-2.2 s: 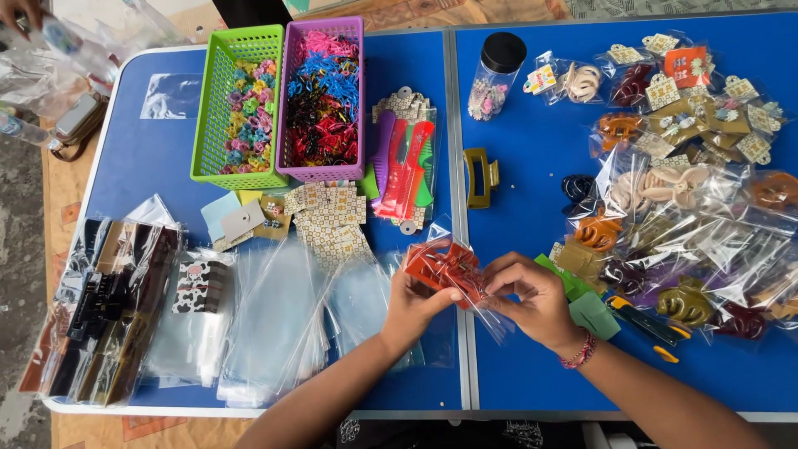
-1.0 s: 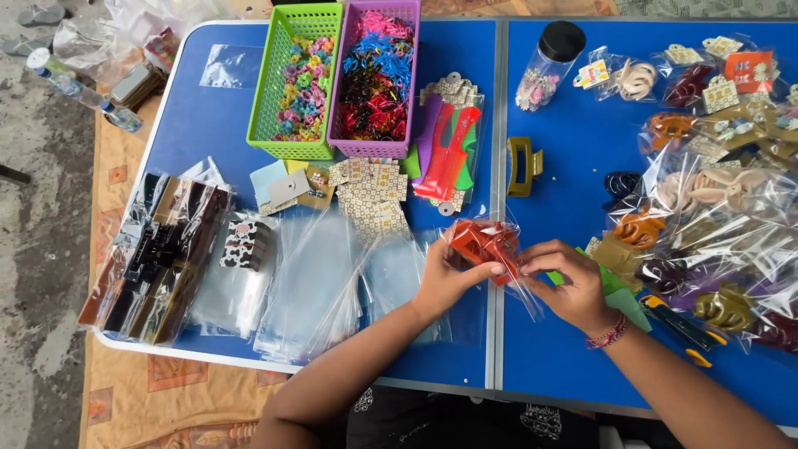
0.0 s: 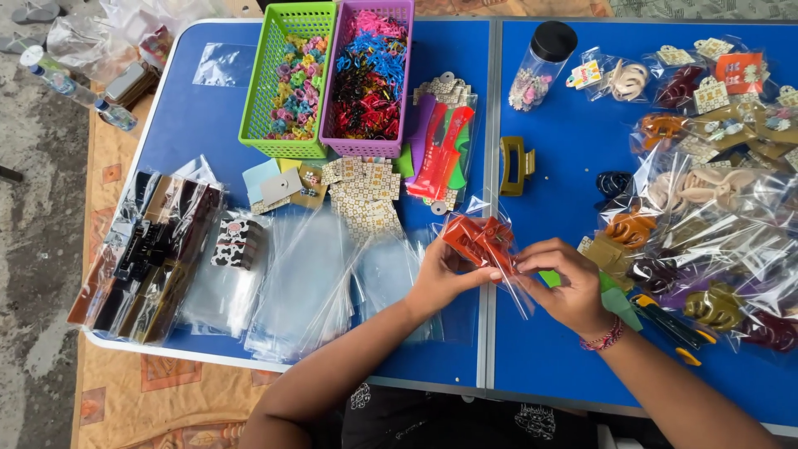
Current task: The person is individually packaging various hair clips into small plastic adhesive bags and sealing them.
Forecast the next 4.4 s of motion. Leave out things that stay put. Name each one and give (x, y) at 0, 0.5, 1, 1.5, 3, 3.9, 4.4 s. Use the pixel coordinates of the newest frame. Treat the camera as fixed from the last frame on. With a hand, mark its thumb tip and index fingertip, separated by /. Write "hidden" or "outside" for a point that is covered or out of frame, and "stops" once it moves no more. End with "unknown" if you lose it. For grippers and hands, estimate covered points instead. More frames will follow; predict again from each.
clear plastic adhesive bag: (487, 254) (488, 252) (488, 251) (490, 252) (496, 242) (496, 240) (505, 239)
left hand: (506, 273)/(490, 222) (500, 274)/(485, 223) (502, 269)/(489, 223) (511, 283)/(497, 237) (470, 234)/(463, 198) (488, 253)/(474, 210) (478, 245)/(467, 218)
right hand: (514, 270)/(521, 268) (515, 270)/(521, 266) (513, 266)/(516, 261) (513, 270)/(519, 272) (538, 245)/(532, 242) (514, 268)/(517, 246) (535, 249)/(541, 243)

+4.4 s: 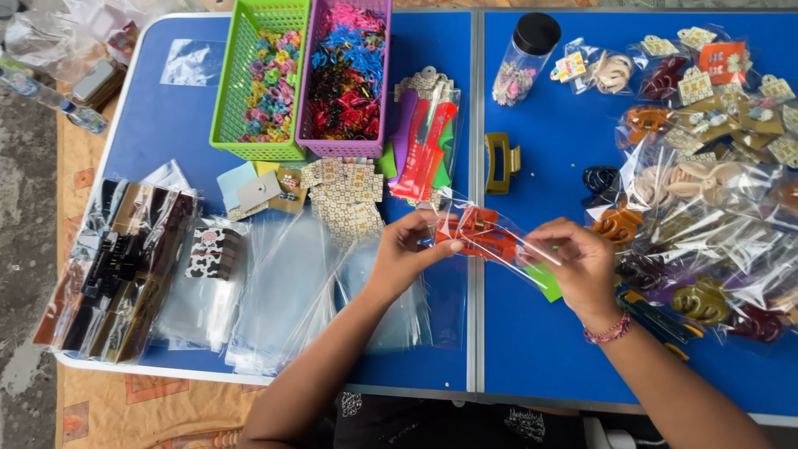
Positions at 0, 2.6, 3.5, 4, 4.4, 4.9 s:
red claw hair clip: (476, 234) (494, 245) (571, 221) (580, 199) (564, 208) (564, 208)
clear plastic adhesive bag: (494, 238) (493, 238) (569, 207) (577, 184) (559, 191) (559, 191)
right hand: (525, 247)/(530, 241) (522, 230)/(523, 224) (605, 185)/(628, 158) (597, 148)/(604, 127) (498, 256)/(497, 262) (499, 265)/(498, 271)

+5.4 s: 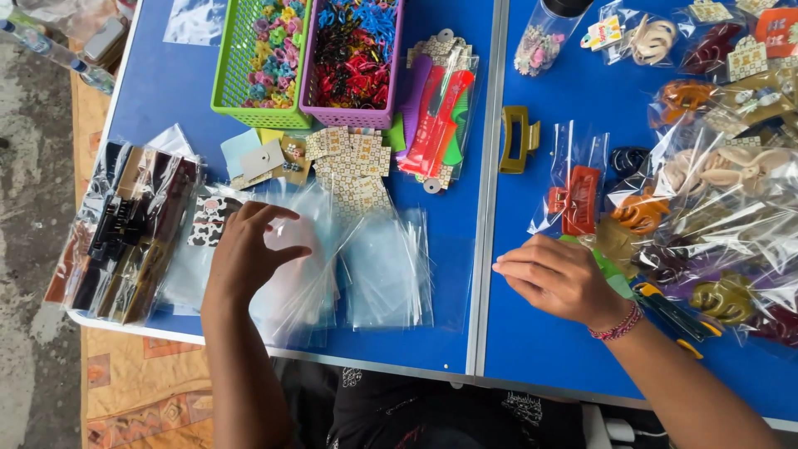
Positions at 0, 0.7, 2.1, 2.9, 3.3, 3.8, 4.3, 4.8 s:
clear plastic adhesive bag: (289, 262) (293, 250) (422, 291) (474, 253) (500, 317) (509, 294) (478, 226) (522, 206)
left hand: (303, 252)/(294, 216) (285, 234)/(268, 198) (396, 277)/(407, 269) (465, 228)/(462, 211) (499, 280)/(497, 269) (497, 260)/(502, 249) (450, 204)/(444, 202) (460, 241)/(459, 199)
right hand: (498, 268)/(495, 274) (499, 267)/(494, 271) (513, 299)/(519, 259) (500, 267)/(502, 253) (499, 277)/(504, 246) (509, 252)/(513, 245) (502, 286)/(495, 235) (569, 216)/(564, 211)

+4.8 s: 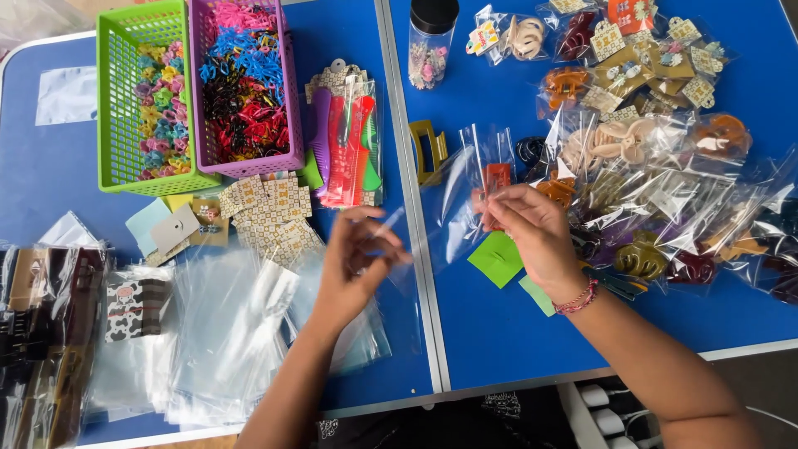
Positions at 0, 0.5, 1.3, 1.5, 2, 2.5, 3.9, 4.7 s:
olive rectangular claw hair clip: (428, 152) (428, 152) (428, 152) (428, 152) (428, 152) (428, 152) (428, 148) (497, 202)
clear plastic adhesive bag: (444, 212) (429, 265) (437, 282) (435, 286) (425, 296) (451, 296) (455, 304) (459, 290)
left hand: (393, 260)/(382, 219) (440, 273)/(425, 221) (423, 251)/(422, 236) (428, 256)/(421, 238) (433, 262)/(423, 244) (434, 264)/(426, 263) (425, 255)/(423, 258) (433, 260)/(435, 257)
right hand: (491, 210)/(486, 206) (447, 270)/(442, 255) (454, 245)/(451, 231) (449, 249)/(446, 234) (442, 265)/(442, 249) (445, 242)/(445, 242) (428, 179)/(434, 170) (527, 178)/(499, 182)

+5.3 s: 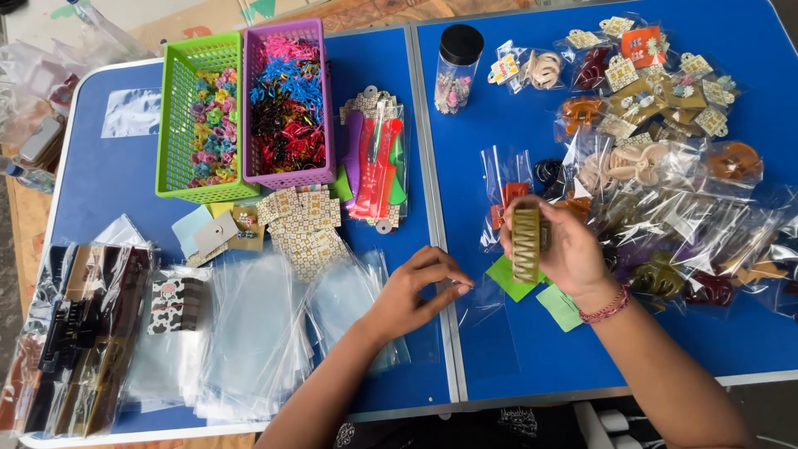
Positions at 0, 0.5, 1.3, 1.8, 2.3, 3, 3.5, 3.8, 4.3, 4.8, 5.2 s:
olive rectangular claw hair clip: (527, 242) (506, 280) (500, 285) (501, 286) (525, 231) (495, 248) (471, 262) (471, 259) (468, 268) (461, 262) (453, 256)
clear plastic adhesive bag: (486, 322) (475, 325) (466, 325) (468, 326) (482, 328) (487, 328) (459, 319) (463, 306) (466, 309) (461, 303) (449, 318)
left hand: (470, 286)/(474, 283) (468, 287)/(473, 279) (463, 276)/(468, 270) (463, 278)/(466, 275) (457, 276)/(466, 278) (466, 285)/(477, 285) (454, 269)/(461, 267) (448, 267)/(453, 266) (449, 268)/(450, 260) (468, 291)/(448, 238) (462, 281)/(446, 230)
right hand: (544, 205)/(512, 212) (477, 280)/(478, 280) (473, 277)/(474, 275) (472, 280)/(474, 277) (534, 236)/(519, 202) (508, 255)/(508, 218) (476, 266)/(472, 233) (475, 262)/(469, 233) (474, 258)/(466, 230) (474, 258)/(475, 237) (480, 258)/(477, 249)

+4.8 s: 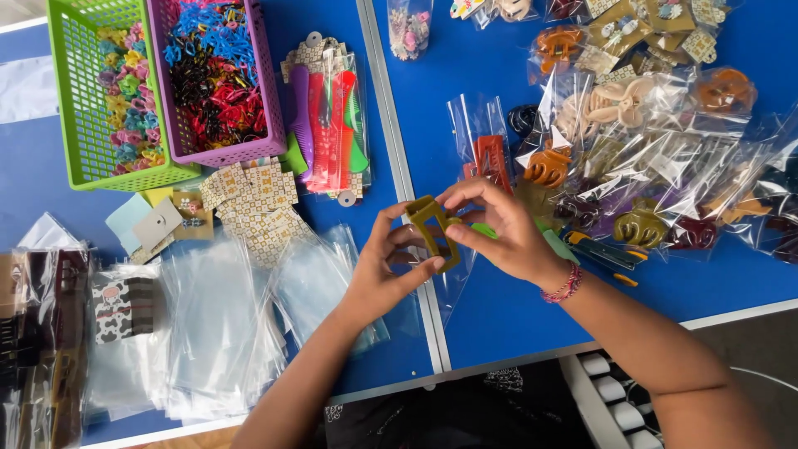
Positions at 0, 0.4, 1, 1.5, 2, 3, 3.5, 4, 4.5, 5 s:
olive rectangular claw hair clip: (433, 233) (423, 228) (422, 232) (428, 239) (430, 251) (427, 261) (426, 262) (425, 264) stops
clear plastic adhesive bag: (436, 277) (424, 295) (426, 311) (436, 312) (430, 334) (422, 324) (429, 330) (435, 329) (439, 334) (441, 340)
left hand: (443, 263)/(417, 207) (435, 254)/(414, 198) (436, 258)/(399, 183) (442, 268)/(419, 201) (434, 272)/(417, 206) (425, 246)/(427, 220) (419, 240)/(424, 222) (424, 248)/(419, 228) (423, 244)/(431, 224) (425, 249)/(441, 227)
right hand: (447, 227)/(446, 204) (452, 228)/(448, 218) (457, 244)/(452, 241) (462, 259)/(455, 258) (464, 255)/(457, 248) (457, 266)/(449, 259) (458, 261)/(450, 254) (466, 257)/(456, 256) (463, 248)/(452, 248) (465, 255)/(453, 253)

